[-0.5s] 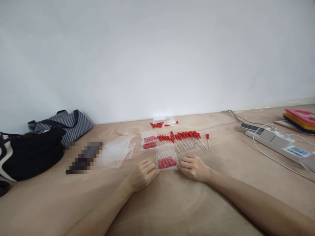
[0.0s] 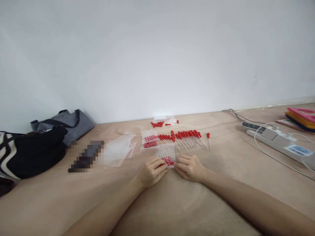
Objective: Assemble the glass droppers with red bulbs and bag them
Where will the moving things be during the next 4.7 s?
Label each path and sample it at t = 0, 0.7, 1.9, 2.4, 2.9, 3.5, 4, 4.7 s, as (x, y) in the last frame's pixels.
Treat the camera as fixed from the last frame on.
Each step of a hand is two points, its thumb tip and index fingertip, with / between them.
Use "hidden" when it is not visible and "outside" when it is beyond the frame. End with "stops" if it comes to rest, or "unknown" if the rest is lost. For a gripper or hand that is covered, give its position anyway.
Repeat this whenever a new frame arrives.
clear zip bag of droppers: (166, 157) (166, 157) (167, 162) (169, 164) (145, 136) stops
clear zip bag: hidden hidden hidden hidden hidden (122, 144) (124, 138) (161, 165)
left hand: (167, 169)/(168, 169) (169, 169)/(168, 171) (158, 172)/(157, 167) (164, 168)/(163, 160) (144, 135)/(143, 132) (127, 141)/(125, 139) (126, 139)/(127, 138) (170, 177)/(168, 157)
right hand: (175, 167)/(176, 169) (172, 169)/(174, 172) (177, 169)/(180, 171) (181, 174)/(181, 173) (178, 173)/(176, 170) (178, 172)/(178, 172) (178, 171)/(179, 171) (179, 165)/(176, 166)

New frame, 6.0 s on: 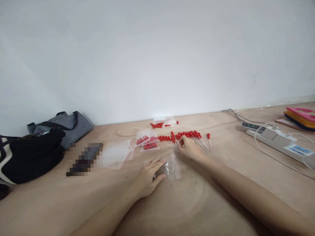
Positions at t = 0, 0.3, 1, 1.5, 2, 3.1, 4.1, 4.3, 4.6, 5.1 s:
glass dropper with red bulb: hidden hidden (190, 152) (175, 167) (169, 172) stops
glass dropper with red bulb: hidden hidden hidden hidden hidden hidden (184, 158) (179, 162) (170, 169) (167, 170)
left hand: (164, 176)/(168, 161) (164, 176)/(167, 161) (165, 177)/(167, 161) (165, 177)/(168, 162) (165, 181)/(167, 162) (164, 181)/(168, 168) (163, 181)/(165, 159) (164, 180)/(165, 158) (164, 181)/(165, 159) (164, 180)/(165, 161)
right hand: (179, 146)/(179, 144) (177, 146)/(177, 140) (188, 149)/(193, 140) (179, 166)/(179, 162) (176, 169)/(181, 161) unknown

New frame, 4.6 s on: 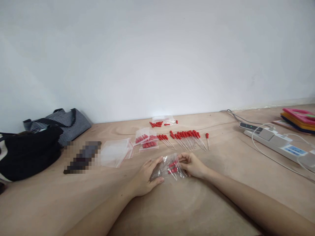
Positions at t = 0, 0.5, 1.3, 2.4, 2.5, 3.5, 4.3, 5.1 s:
glass dropper with red bulb: hidden hidden (183, 133) (169, 163) (166, 166) hidden hidden hidden
glass dropper with red bulb: hidden hidden hidden hidden hidden hidden (178, 158) (167, 164)
right hand: (173, 165)/(175, 165) (183, 146)/(181, 146) (181, 140)/(181, 130) (174, 159)/(178, 158) (172, 161)/(174, 163) (166, 134)/(168, 131) (182, 150)/(186, 150) (174, 162)/(171, 162)

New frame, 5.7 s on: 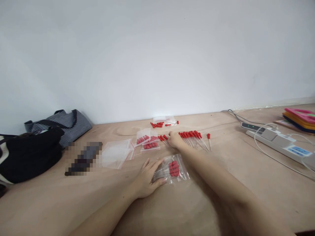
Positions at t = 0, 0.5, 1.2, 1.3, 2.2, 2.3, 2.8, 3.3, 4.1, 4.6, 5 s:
clear zip bag: (171, 169) (171, 169) (171, 168) (171, 169) (168, 169) (168, 168) (170, 168) (170, 166) (167, 160) stops
glass dropper with red bulb: hidden hidden (179, 157) (176, 158) (165, 163) (165, 163) hidden hidden hidden hidden hidden
left hand: (164, 180)/(165, 160) (164, 179)/(165, 160) (164, 179)/(165, 159) (164, 179)/(165, 159) (164, 179)/(165, 161) (164, 178)/(165, 160) (163, 179)/(167, 168) (161, 167)/(166, 163) (164, 172)/(167, 173) (172, 170)/(173, 172) (172, 171)/(174, 174)

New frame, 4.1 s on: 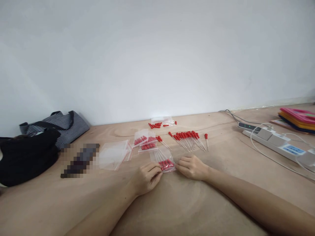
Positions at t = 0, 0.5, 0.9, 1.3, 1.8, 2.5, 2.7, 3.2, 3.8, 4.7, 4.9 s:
clear zip bag: (163, 161) (164, 158) (162, 159) (164, 160) (165, 161) (177, 140) (165, 134) (156, 135) (161, 136) stops
clear zip bag: hidden hidden hidden hidden hidden hidden hidden (113, 156) (142, 164) (153, 171) (153, 172)
glass dropper with red bulb: hidden hidden hidden hidden hidden hidden hidden hidden (173, 149) (182, 148) (183, 153)
left hand: (162, 173)/(164, 174) (169, 170)/(170, 173) (170, 172)/(171, 174) (163, 173)/(165, 174) (164, 175)/(154, 178) (152, 163)/(153, 157) (152, 163)/(152, 158) (136, 159)/(133, 151) (159, 177)/(153, 177) (162, 176)/(163, 167) (170, 186)/(167, 161)
right hand: (178, 168)/(177, 169) (175, 170)/(176, 172) (173, 171)/(178, 174) (176, 170)/(178, 173) (176, 172)/(181, 174) (190, 143)/(190, 145) (173, 136)/(174, 138) (164, 143)/(165, 138) (179, 152)/(176, 152) (190, 138)/(191, 141) (185, 144)/(187, 146)

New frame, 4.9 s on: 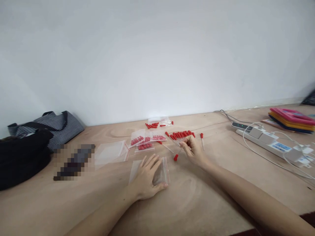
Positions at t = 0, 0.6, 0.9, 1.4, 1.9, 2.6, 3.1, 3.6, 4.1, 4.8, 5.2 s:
clear zip bag: (149, 172) (150, 172) (150, 172) (153, 170) (157, 169) (157, 168) stops
glass dropper with red bulb: (179, 152) (178, 159) (178, 163) (176, 166) (174, 170) (161, 173) stops
glass dropper with red bulb: (165, 147) (165, 147) (165, 147) (165, 147) (165, 147) (165, 147) (164, 146) (177, 150) (184, 151) (170, 161) (161, 166)
right hand: (181, 143)/(183, 146) (184, 159)/(177, 157) (182, 163)/(177, 161) (178, 166)/(172, 165) (177, 172)/(175, 165) (168, 170)/(168, 170) (167, 146)/(168, 146) (180, 153)/(174, 147) (183, 148)/(187, 138) (173, 160)/(176, 157) (165, 163)/(166, 164)

